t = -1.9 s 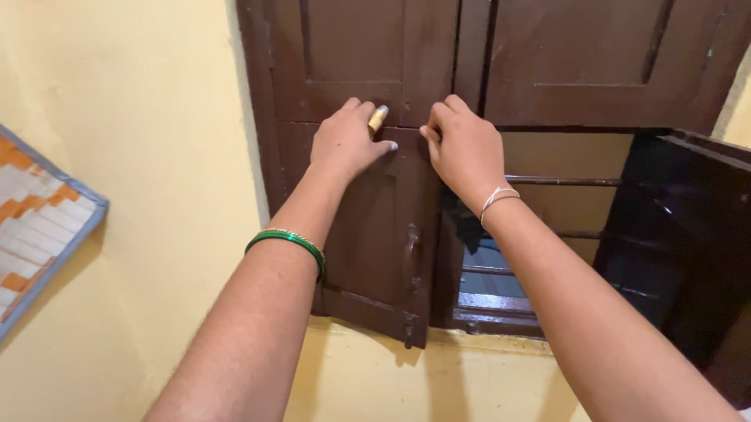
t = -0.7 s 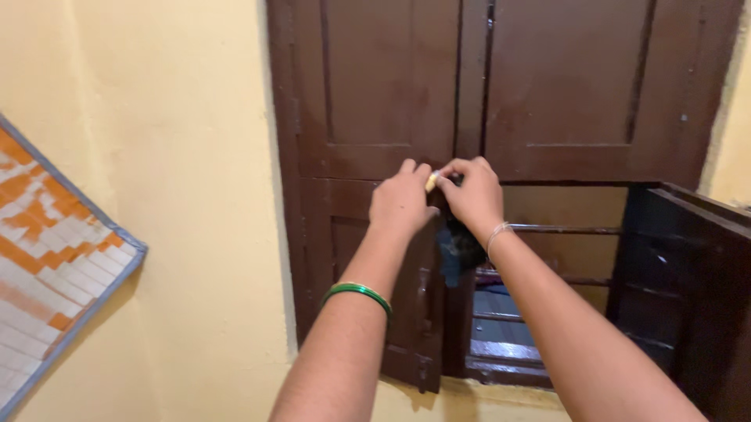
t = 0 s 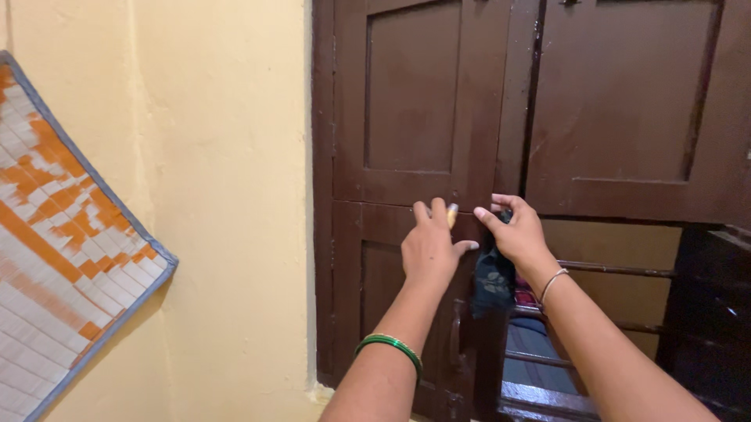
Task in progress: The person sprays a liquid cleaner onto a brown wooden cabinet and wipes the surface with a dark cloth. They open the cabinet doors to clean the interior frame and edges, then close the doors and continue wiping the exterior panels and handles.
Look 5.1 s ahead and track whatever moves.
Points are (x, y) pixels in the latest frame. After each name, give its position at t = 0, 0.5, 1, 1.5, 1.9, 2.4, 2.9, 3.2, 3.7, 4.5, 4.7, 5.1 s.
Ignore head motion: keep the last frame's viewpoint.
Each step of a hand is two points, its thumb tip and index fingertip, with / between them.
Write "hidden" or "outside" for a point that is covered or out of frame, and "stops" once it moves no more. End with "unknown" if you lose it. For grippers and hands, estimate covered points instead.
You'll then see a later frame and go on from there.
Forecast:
small gold spray bottle: (451, 219) (442, 227) (443, 230) (464, 191) (471, 165) (518, 148) (471, 169) (459, 198) (445, 192) (446, 191) (446, 191) (451, 202)
dark patterned cloth: (493, 275) (499, 279) (494, 282) (490, 338) (480, 345) (469, 354) (475, 357) (496, 355) (483, 210) (486, 284) (495, 292) (525, 271)
left hand: (475, 245)/(441, 211) (474, 243)/(435, 225) (473, 244)/(435, 229) (478, 210)/(468, 190) (483, 197)/(462, 183) (511, 180)/(497, 165) (496, 187)/(477, 186) (482, 207)/(468, 214) (457, 191)/(455, 200) (466, 193)/(461, 203) (468, 194)/(463, 203) (477, 212)/(463, 208)
right hand: (478, 211)/(492, 197) (475, 216)/(488, 200) (469, 223)/(487, 205) (457, 252)/(480, 261) (452, 261)/(483, 268) (444, 277)/(472, 277) (440, 273)/(475, 279) (451, 272)/(480, 268) (484, 211)/(482, 187) (482, 239)/(474, 221) (501, 239)/(486, 230) (483, 215)/(482, 204)

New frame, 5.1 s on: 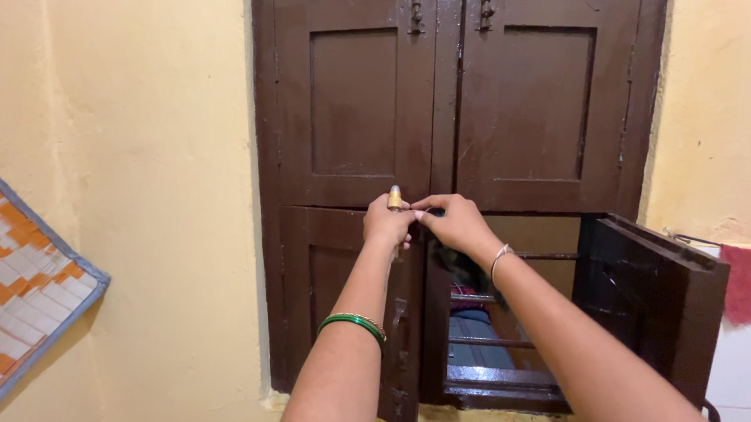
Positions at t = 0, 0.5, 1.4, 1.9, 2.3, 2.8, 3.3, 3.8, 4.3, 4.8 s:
small gold spray bottle: (394, 204) (360, 234) (203, 263) (122, 252) (102, 243) (90, 239) (89, 232) (90, 242) (301, 234) (565, 283)
dark patterned cloth: (460, 263) (432, 286) (269, 332) (235, 300) (214, 280) (241, 284) (243, 288) (356, 354) (563, 345) outside
brown wooden shutter door: (347, 311) (339, 325) (257, 367) (218, 352) (215, 343) (222, 324) (223, 322) (219, 326) (214, 309) (214, 309)
brown wooden shutter door: (651, 322) (651, 322) (651, 322) (651, 322) (651, 322) (651, 322) (651, 322) (651, 322) (651, 322) (685, 371)
left hand: (417, 212)/(405, 210) (387, 217)/(382, 215) (240, 232)/(239, 237) (143, 225)/(152, 232) (121, 220)/(123, 230) (111, 219)/(117, 217) (116, 219)/(115, 219) (111, 220)/(106, 220) (320, 241)/(304, 231) (596, 298)/(585, 282)
right hand: (422, 215)/(421, 205) (392, 238)/(392, 219) (253, 256)/(236, 248) (144, 269)/(124, 242) (172, 238)/(169, 213) (207, 247)/(220, 216) (210, 248)/(220, 214) (330, 305)/(325, 298) (549, 260)/(540, 235) (746, 255)/(745, 259)

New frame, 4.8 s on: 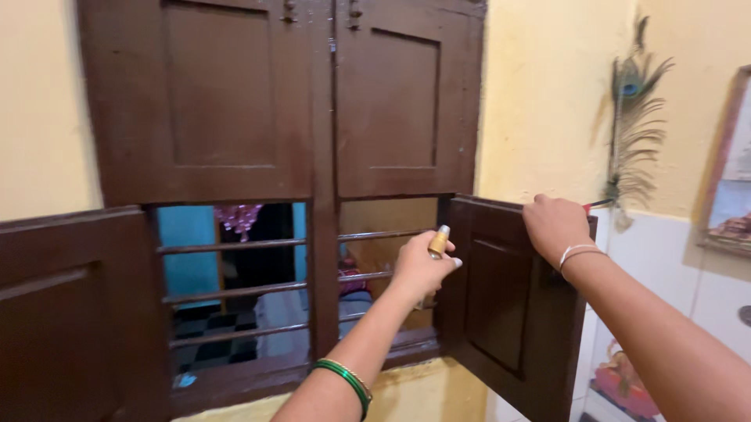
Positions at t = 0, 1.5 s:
small gold spray bottle: (434, 253) (450, 230)
dark patterned cloth: (552, 275) (575, 263)
brown wooden shutter door: (510, 305) (519, 278)
left hand: (456, 261)/(448, 251) (447, 241)/(453, 215)
right hand: (538, 218)/(537, 221) (559, 212)/(559, 210)

